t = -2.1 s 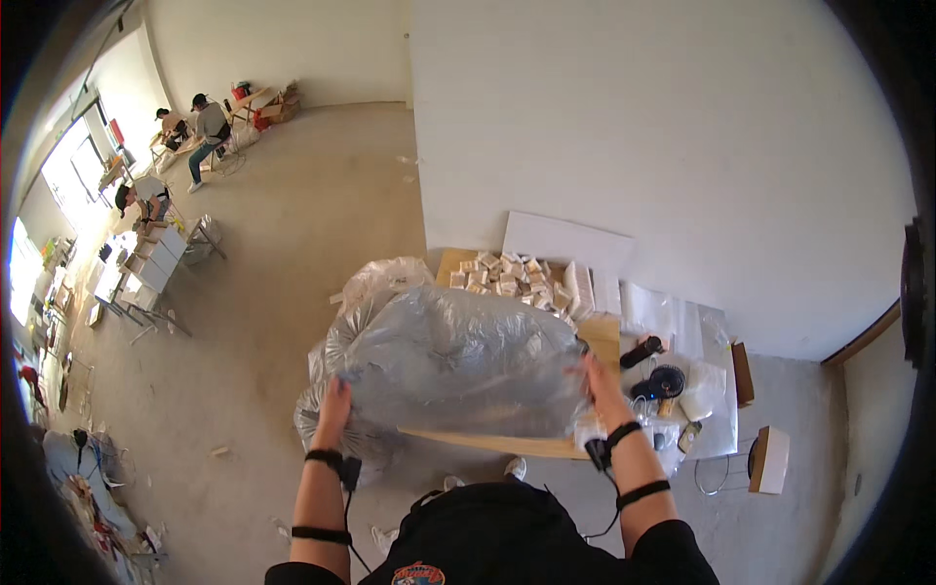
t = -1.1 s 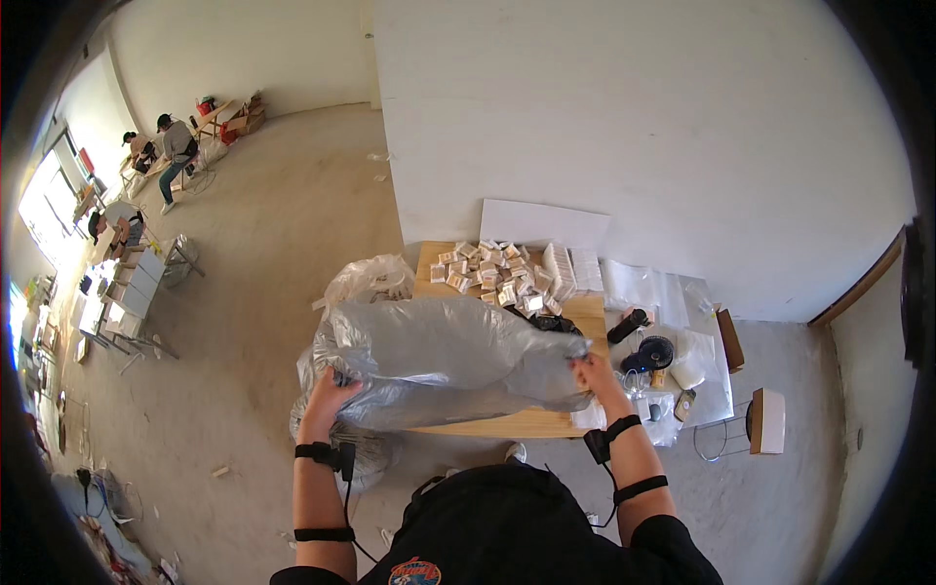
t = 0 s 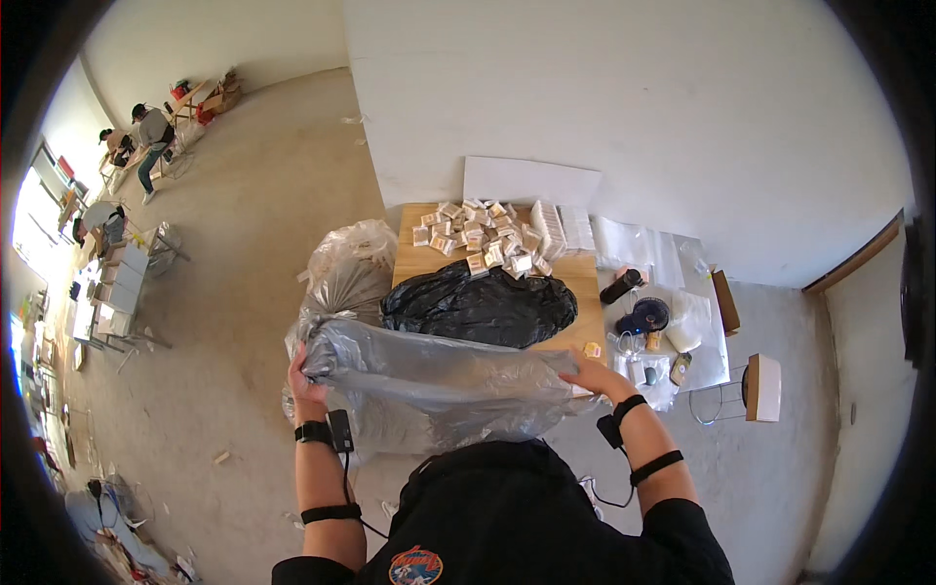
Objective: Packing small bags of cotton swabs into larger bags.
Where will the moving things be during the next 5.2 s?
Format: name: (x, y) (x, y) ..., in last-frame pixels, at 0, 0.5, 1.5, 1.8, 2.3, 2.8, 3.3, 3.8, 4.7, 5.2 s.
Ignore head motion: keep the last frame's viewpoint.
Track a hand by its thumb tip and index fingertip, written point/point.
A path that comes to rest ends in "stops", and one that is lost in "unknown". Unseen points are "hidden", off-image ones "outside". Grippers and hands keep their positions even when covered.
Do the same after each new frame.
translucent gray plastic bag: (439, 386) (457, 361) (480, 307) (487, 301) (481, 291) (473, 330) (474, 340) (469, 337) (476, 339) (477, 347)
left hand: (298, 347)/(310, 333) (343, 357)/(349, 336) (348, 309)/(355, 301) (369, 311)/(357, 302) (399, 315)/(382, 296) (425, 333)/(427, 307) (427, 337)/(424, 316) (495, 384)/(501, 365) (441, 350)/(439, 329) (441, 358)/(436, 336)
right hand: (562, 381)/(564, 347) (546, 375)/(547, 376) (578, 299)/(574, 296) (597, 301)/(602, 291) (564, 290)/(567, 265) (540, 340)/(542, 318) (539, 338)/(546, 321) (496, 333)/(487, 319) (522, 336)/(521, 317) (513, 281)/(528, 256)

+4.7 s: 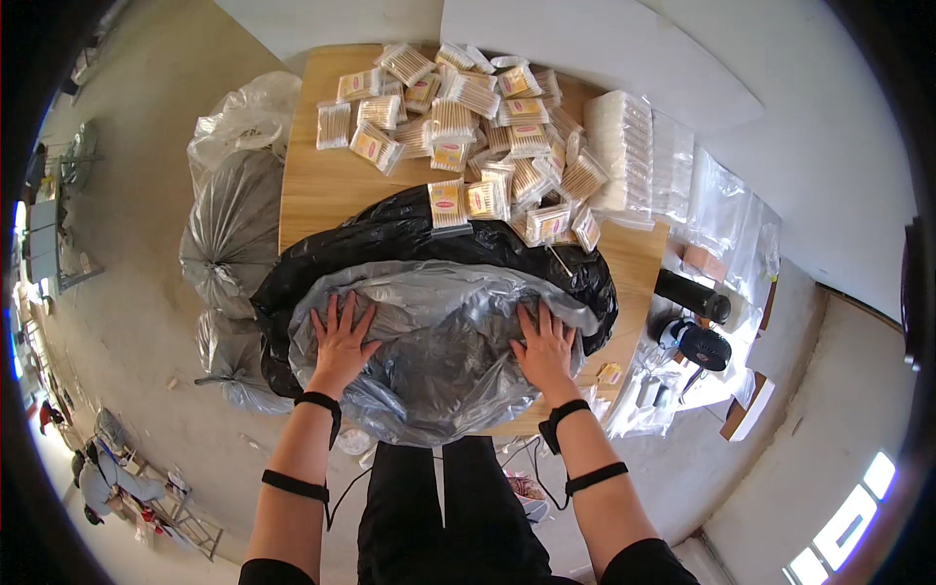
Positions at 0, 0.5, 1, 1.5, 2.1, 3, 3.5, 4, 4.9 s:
bunch of cotton swab packs: (560, 224) (560, 224) (559, 211) (508, 336) (458, 344) (458, 344) (458, 344) hidden hidden
bunch of cotton swab packs: (493, 193) (493, 193) (493, 193) (493, 193) (493, 193) (519, 181) (439, 356) (408, 312) (408, 312)
cotton swab pack: hidden hidden hidden hidden hidden hidden (485, 218) (485, 218) (502, 184)
left hand: (377, 343)/(375, 306) (380, 343)/(374, 304) (383, 341)/(377, 301) (379, 345)/(376, 298) (445, 247)/(414, 201) (514, 189)/(486, 166) (442, 391)/(419, 346) (381, 329)/(363, 300) (431, 151)/(372, 115)
right hand: (517, 342)/(524, 307) (528, 242)/(573, 200) (552, 229)/(573, 184) (512, 332)/(529, 293) (542, 199)/(589, 169) (536, 191)/(543, 169) (459, 386)/(475, 340) (492, 276)/(513, 251) (495, 161)/(552, 130)

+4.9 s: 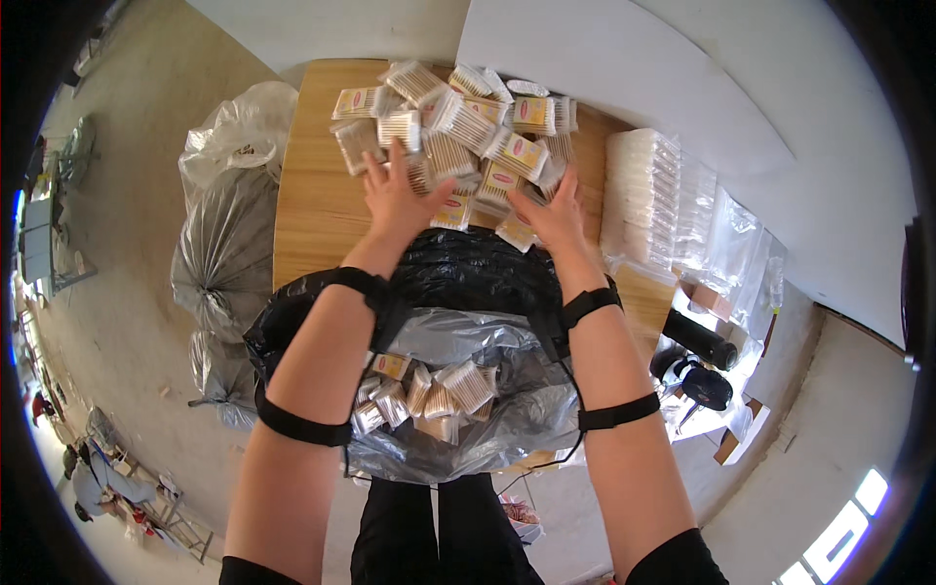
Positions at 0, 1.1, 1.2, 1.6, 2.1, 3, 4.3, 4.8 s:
bunch of cotton swab packs: (471, 175) (449, 414) (438, 416) (428, 384) (428, 384) (428, 384) hidden hidden
bunch of cotton swab packs: (465, 120) (465, 120) (465, 120) (465, 120) (447, 124) (491, 198) (417, 402) (417, 402)
bunch of cotton swab packs: hidden hidden hidden hidden hidden (395, 224) (432, 230) (434, 245)
left hand: (440, 184)/(375, 138) (433, 426)/(418, 401) (427, 426)/(411, 403) (375, 386)/(333, 351) (411, 111)/(358, 86) (481, 206)/(463, 172) (386, 214)/(352, 175) (398, 207)/(383, 187)
right hand: (510, 197)/(573, 164) (448, 432)/(462, 402) (442, 434)/(457, 404) (478, 389)/(508, 345) (528, 97)/(569, 103) (512, 200)/(526, 178) (497, 207)/(526, 182) (462, 278)/(484, 253)

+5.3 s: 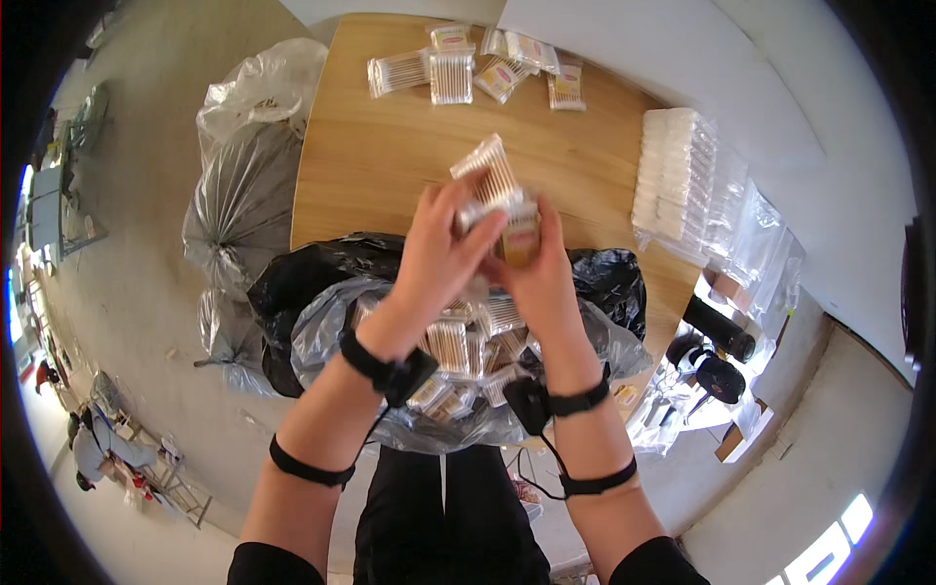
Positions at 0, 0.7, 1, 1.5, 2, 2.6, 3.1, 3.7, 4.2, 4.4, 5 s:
translucent gray plastic bag: (461, 369) (452, 376) (450, 376) (450, 362) (450, 362) (450, 362) (450, 362) (450, 362) (450, 362) (458, 360) (443, 352)
black plastic bag: (380, 260) (380, 260) (432, 293) (431, 234) (464, 232) stops
bunch of cotton swab packs: (493, 212) (429, 344) (429, 344) (429, 344) (429, 344) (429, 344) (429, 344) hidden hidden hidden hidden
cotton swab pack: hidden (497, 267) (492, 261) (543, 303) (512, 354) (512, 354) (512, 354) hidden hidden hidden hidden
bunch of cotton swab packs: (477, 70) (477, 70) (477, 70) (477, 70) (477, 70) (467, 90) (472, 128) (500, 356) (482, 346) stops
left hand: (499, 220)/(478, 177) (415, 380)/(406, 355) (413, 337)/(405, 326) (387, 254)/(386, 216) (412, 115)/(379, 53) (454, 131)/(459, 69) (460, 159)/(459, 104) (486, 410)/(490, 334) (445, 396)/(426, 353) (452, 390)/(433, 346) (464, 380)/(442, 341)
right hand: (480, 260)/(536, 197) (525, 353)/(545, 327) (511, 260)/(519, 241) (539, 320)/(554, 301) (544, 180)/(579, 125) (495, 123)/(498, 69) (473, 170)/(499, 115) (495, 412)/(529, 353) (503, 405)/(533, 365) (526, 390)/(547, 361) (525, 372)/(542, 350)

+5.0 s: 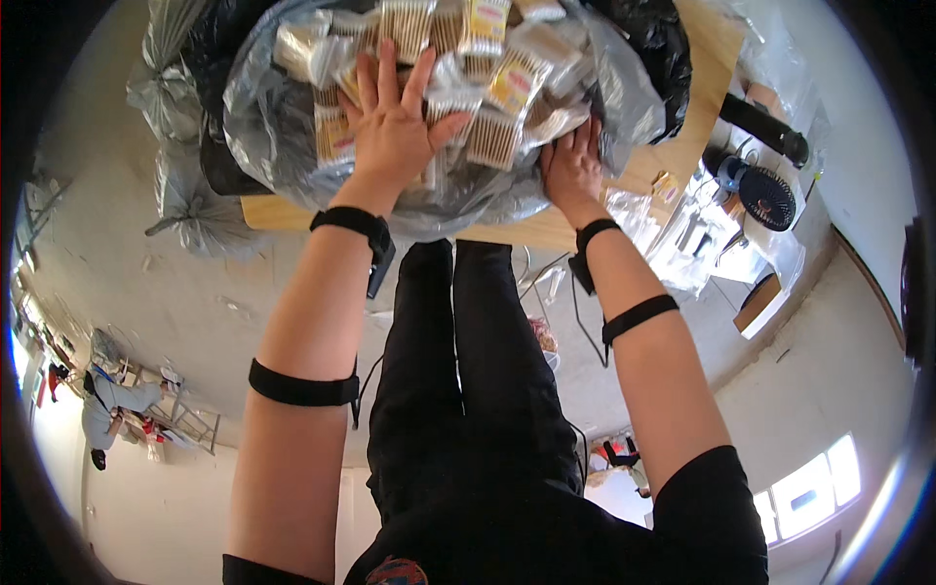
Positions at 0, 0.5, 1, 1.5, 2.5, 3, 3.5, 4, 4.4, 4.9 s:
translucent gray plastic bag: (439, 102) (451, 167) (474, 166) (445, 77) stops
left hand: (468, 118)/(435, 52) (468, 106)/(428, 44) (467, 104)/(422, 48) (473, 146)/(426, 103) (436, 347)/(432, 341) (441, 345)/(450, 342) (428, 333)/(437, 325) (378, 292)/(374, 276) (423, 199)/(408, 172) (488, 162)/(476, 121)
right hand: (547, 145)/(569, 116) (555, 136)/(575, 116) (563, 138)/(587, 120) (551, 117)/(582, 90) (584, 301)/(580, 292) (607, 330)/(603, 325) (582, 240)/(577, 242) (607, 242)/(596, 234) (602, 210)/(597, 195) (559, 168)/(560, 139)

